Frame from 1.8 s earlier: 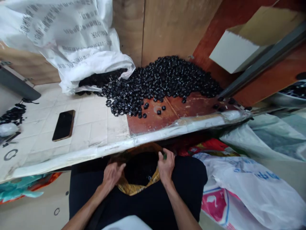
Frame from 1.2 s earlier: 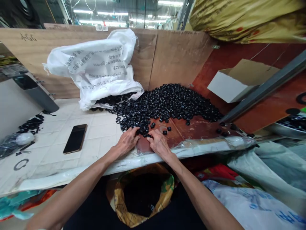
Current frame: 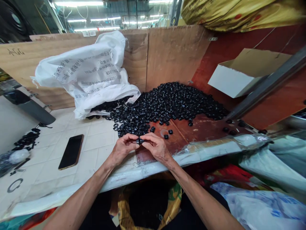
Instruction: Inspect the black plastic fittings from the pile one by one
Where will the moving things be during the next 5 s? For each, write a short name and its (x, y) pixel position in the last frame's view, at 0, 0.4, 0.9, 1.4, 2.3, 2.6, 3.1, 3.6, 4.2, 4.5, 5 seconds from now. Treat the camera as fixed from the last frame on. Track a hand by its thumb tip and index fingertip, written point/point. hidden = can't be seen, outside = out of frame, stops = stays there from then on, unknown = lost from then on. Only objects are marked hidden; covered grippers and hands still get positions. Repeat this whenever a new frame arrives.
black plastic fitting: (139, 141) (139, 142) (140, 143) (139, 142) (143, 172) (143, 180) (147, 188) hidden hidden hidden hidden
left hand: (139, 146)/(137, 139) (140, 148)/(138, 141) (140, 148)/(138, 142) (139, 147)/(137, 141) (144, 175)/(142, 167) (144, 186)/(142, 178) (139, 195)/(148, 192) (135, 146)/(141, 141) (141, 143)/(138, 139) (145, 146)/(142, 142) (143, 147)/(143, 142)
right hand: (143, 143)/(140, 139) (143, 143)/(141, 141) (143, 144)/(141, 143) (141, 145)/(144, 149) (147, 167)/(145, 169) (146, 177)/(147, 183) (145, 186)/(150, 194) (149, 144)/(144, 139) (148, 138)/(147, 137) (146, 143)/(147, 143) (146, 142)/(145, 144)

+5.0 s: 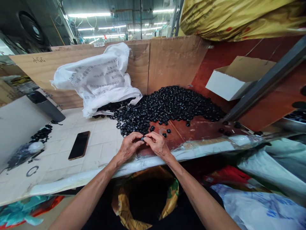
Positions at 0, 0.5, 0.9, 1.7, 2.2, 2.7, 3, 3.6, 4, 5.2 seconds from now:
black plastic fitting: (142, 139) (141, 139) (140, 138) (141, 153) (137, 149) stops
left hand: (143, 142)/(142, 138) (142, 142)/(142, 138) (142, 141)/(142, 137) (142, 154)/(144, 153) (137, 141)/(137, 140) (138, 141)/(139, 143) (140, 141)/(140, 140) (143, 140)/(143, 136) (143, 139)/(141, 135) (144, 140)/(141, 135)
right hand: (145, 138)/(145, 140) (145, 138)/(147, 144) (145, 139)/(146, 142) (145, 151)/(145, 153) (146, 140)/(144, 134) (145, 139)/(144, 135) (143, 141)/(140, 139) (147, 138)/(144, 135) stops

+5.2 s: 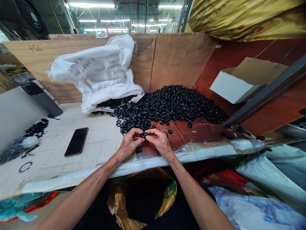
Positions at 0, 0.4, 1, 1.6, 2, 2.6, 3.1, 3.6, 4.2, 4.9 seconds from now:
black plastic fitting: (144, 135) (144, 134) (143, 135) (144, 136) (144, 136) (143, 135) (143, 135) (143, 139) (145, 179) (145, 188)
left hand: (145, 140)/(142, 134) (144, 138)/(143, 133) (145, 139)/(143, 134) (145, 140)/(144, 135) (145, 140)/(144, 135) (144, 138)/(142, 134) (144, 139)/(143, 135) (143, 144)/(142, 139) (145, 183)/(145, 175) (145, 191)/(146, 184)
right hand: (147, 137)/(145, 133) (148, 137)/(146, 132) (146, 136)/(145, 134) (146, 135)/(145, 137) (147, 135)/(146, 140) (146, 137)/(147, 142) (146, 135)/(145, 137) (145, 142)/(144, 141) (148, 182)/(146, 181) (148, 185)/(148, 191)

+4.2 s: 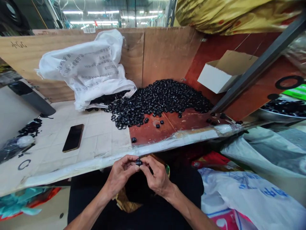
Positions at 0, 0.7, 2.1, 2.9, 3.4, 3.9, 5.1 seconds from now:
black plastic fitting: (139, 162) (141, 171) hidden hidden hidden hidden hidden
left hand: (139, 165)/(139, 160) (140, 174)/(141, 169) (135, 130)/(136, 125) (135, 131)/(136, 129) (137, 131)/(138, 126) (138, 128)/(138, 124) (140, 128)/(139, 125)
right hand: (142, 164)/(140, 164) (143, 169)/(143, 174) (143, 128)/(141, 124) (140, 131)/(140, 128) (141, 129)/(141, 126) stops

